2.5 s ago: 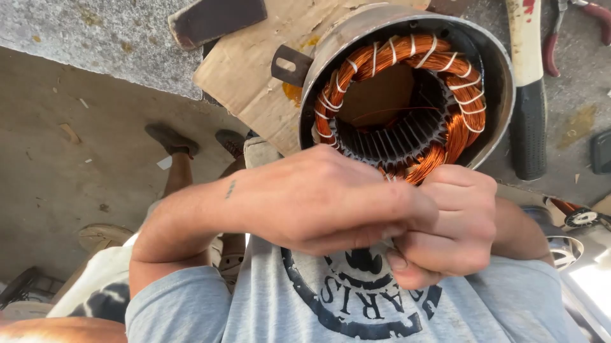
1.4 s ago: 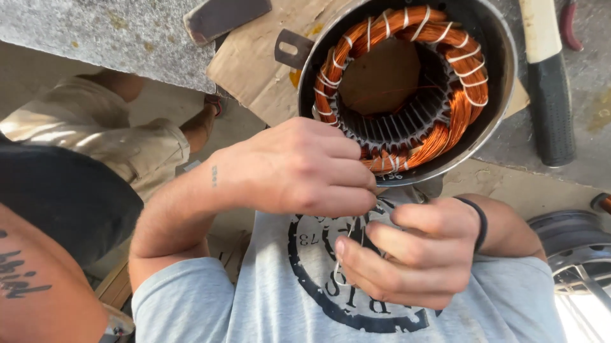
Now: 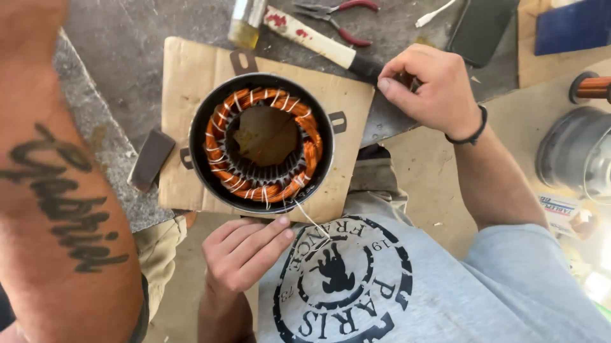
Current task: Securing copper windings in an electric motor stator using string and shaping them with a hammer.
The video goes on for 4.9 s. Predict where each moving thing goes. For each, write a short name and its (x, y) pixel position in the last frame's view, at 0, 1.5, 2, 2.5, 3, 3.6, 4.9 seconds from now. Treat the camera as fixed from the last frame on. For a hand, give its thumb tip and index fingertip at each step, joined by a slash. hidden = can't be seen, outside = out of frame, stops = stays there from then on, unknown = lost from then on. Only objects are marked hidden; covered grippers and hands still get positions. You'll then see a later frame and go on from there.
motor stator with copper windings: (262, 143) (237, 138) (244, 154) (230, 154) (237, 142) (257, 138) (239, 167)
length of white lacing string: (311, 221) (253, 265) (269, 257) (296, 202) (322, 200) (323, 193) (331, 194)
left hand: (291, 230)/(290, 233) (235, 264)/(241, 251) (207, 199)/(215, 198) (263, 248)/(251, 194) (280, 172)/(286, 175) (223, 199)/(220, 174) (173, 101)/(184, 103)
right hand: (384, 79)/(386, 82) (244, 223)/(256, 210) (267, 245)/(273, 231) (304, 233)/(312, 217) (341, 230)/(340, 218) (345, 215)/(352, 209) (364, 211)/(355, 200)

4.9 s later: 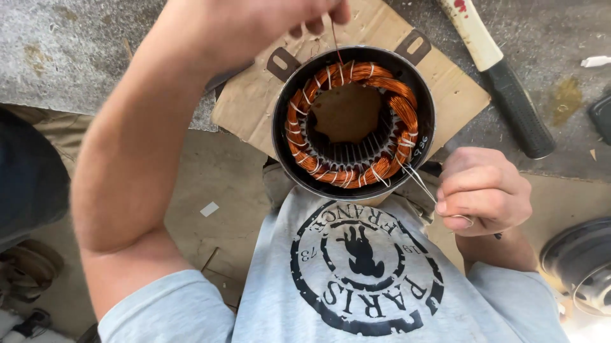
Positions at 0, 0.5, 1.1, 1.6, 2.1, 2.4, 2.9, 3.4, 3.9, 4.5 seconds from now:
motor stator with copper windings: (352, 122) (352, 122) (352, 122) (352, 122) (340, 113) (332, 134) (328, 148) stops
length of white lacing string: (422, 186) (423, 184) (430, 191) (455, 160) (375, 63) (317, 107) (408, 53) (366, 127) (357, 143) (379, 155)
right hand: (450, 218)/(440, 202) (453, 216)/(442, 201) (453, 220)/(444, 207) (408, 218)/(425, 138) (436, 78)/(383, 58) (355, 49)/(336, 45) (375, 130)/(373, 121) (404, 115)/(417, 99) (348, 162)/(356, 166) (385, 188)/(371, 155)

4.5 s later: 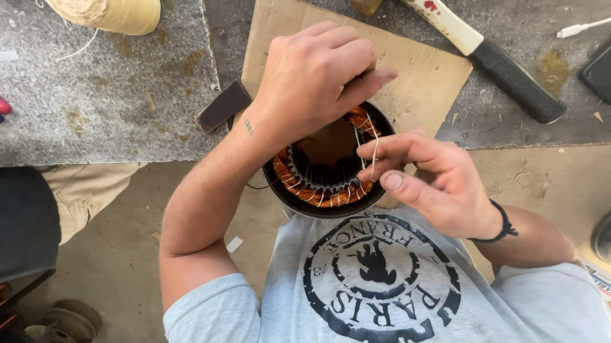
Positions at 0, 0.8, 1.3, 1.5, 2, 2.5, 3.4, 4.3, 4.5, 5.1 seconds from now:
motor stator with copper windings: (330, 155) (330, 144) (328, 148) (327, 146) (326, 139) (325, 136) (323, 138) (330, 151) stops
flat dark brown wedge: (224, 106) (224, 106) (224, 106) (224, 106) (224, 106) (224, 106) (224, 106) (218, 115) (289, 74) (357, 105)
length of white lacing string: (374, 148) (364, 146) (349, 161) (353, 161) (344, 158) (342, 157) (339, 156) (329, 166) (333, 166) (339, 163)
left hand: (392, 69)/(345, 75) (347, 168)/(353, 151) (342, 212)/(311, 204) (356, 205)/(319, 209) (335, 207)/(302, 216) (330, 211)/(298, 217) (320, 210)/(293, 218) (318, 216)/(291, 227) (319, 216)/(289, 225) (324, 215)/(291, 223)
right hand: (386, 176)/(368, 149) (415, 233)/(357, 150) (360, 192)/(345, 162) (340, 163)/(324, 136) (332, 167)/(329, 167) (324, 164)/(327, 167) (320, 170)/(305, 161) (232, 93)/(216, 81) (320, 79)/(309, 62) (359, 140)/(381, 123)

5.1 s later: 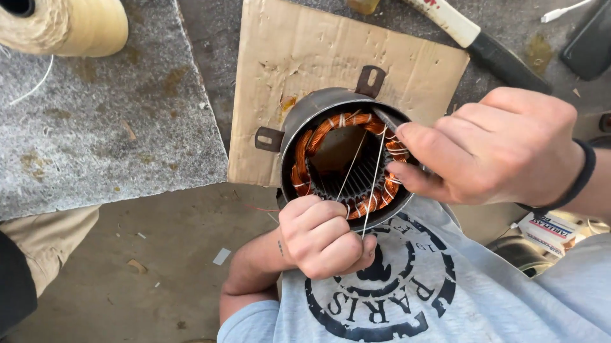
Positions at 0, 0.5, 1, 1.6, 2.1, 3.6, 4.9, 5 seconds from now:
soft-faced hammer with white and black handle: (463, 30) (463, 30) (463, 30) (463, 30) (463, 30) (394, 216) (416, 191) (409, 227)
flat dark brown wedge: (390, 121) (380, 123) (374, 125) (384, 149) hidden (394, 82) stops
length of white lacing string: (375, 181) (372, 187) (368, 187) hidden hidden (358, 101) stops
left hand: (372, 238)/(333, 249) (368, 242)/(333, 252) (377, 240)/(335, 246) (424, 108)/(400, 99) (470, 119)/(430, 108) (516, 50)/(434, 55) unknown
right hand: (399, 158)/(415, 136) (423, 138)/(410, 127) (425, 129)/(416, 133) (412, 169)/(411, 135) (419, 117)/(422, 122) (409, 208)/(414, 177) (427, 185)/(442, 155) (425, 203)/(431, 173)

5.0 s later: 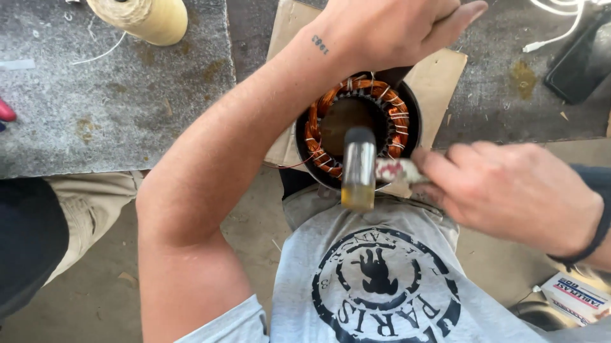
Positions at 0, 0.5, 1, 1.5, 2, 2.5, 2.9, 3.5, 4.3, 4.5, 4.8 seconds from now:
soft-faced hammer with white and black handle: (406, 171) (420, 123) (419, 141) (425, 151) (438, 123) (420, 151) (514, 110) (482, 47) stops
length of white lacing string: (372, 78) (374, 71) (374, 67) (380, 58) (392, 56) (389, 63) (392, 64) hidden hidden hidden hidden
left hand: (481, 15)/(418, 35) (479, 2)/(410, 23) outside/(407, 21) outside/(406, 10) outside/(410, 15) outside/(401, 6) outside/(418, 9) outside outside outside outside
right hand: (425, 179)/(431, 153) (433, 142)/(438, 114) (436, 160)/(438, 133) (442, 165)/(442, 142) (436, 146)/(452, 116) (433, 166)/(450, 148) (503, 123)/(510, 99) (422, 53)/(417, 25) (450, 37)/(438, 21) (429, 52)/(442, 59) (408, 81)/(411, 90)

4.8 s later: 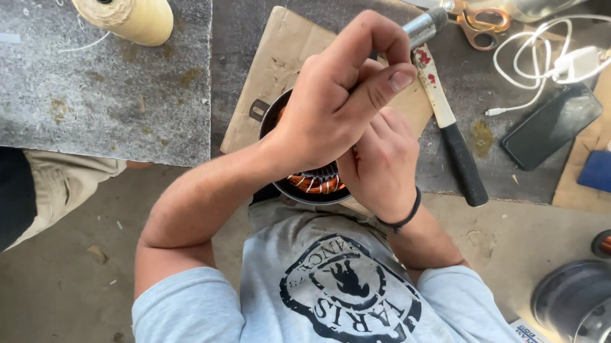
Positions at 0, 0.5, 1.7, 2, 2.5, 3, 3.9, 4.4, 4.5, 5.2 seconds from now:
length of white lacing string: hidden hidden (318, 94) (306, 66) (314, 69) (305, 68) (304, 57) (321, 90) (330, 107) (322, 119)
left hand: (406, 68)/(397, 64) (373, 82)/(368, 76) (308, 84)/(296, 93) (302, 82)/(290, 91) (304, 86)/(298, 90) (298, 85)/(293, 88) (307, 81)/(295, 87) (305, 77)/(297, 84) (306, 76)/(295, 84) (321, 67)/(313, 74)
right hand: (345, 127)/(351, 134) (336, 116)/(329, 127) (336, 97)/(326, 105) (357, 100)/(347, 113) (348, 92)/(362, 104) (320, 104)/(343, 97) (335, 94)/(336, 88) (325, 88)/(331, 79) (341, 98)/(354, 75) (312, 149)/(321, 154)

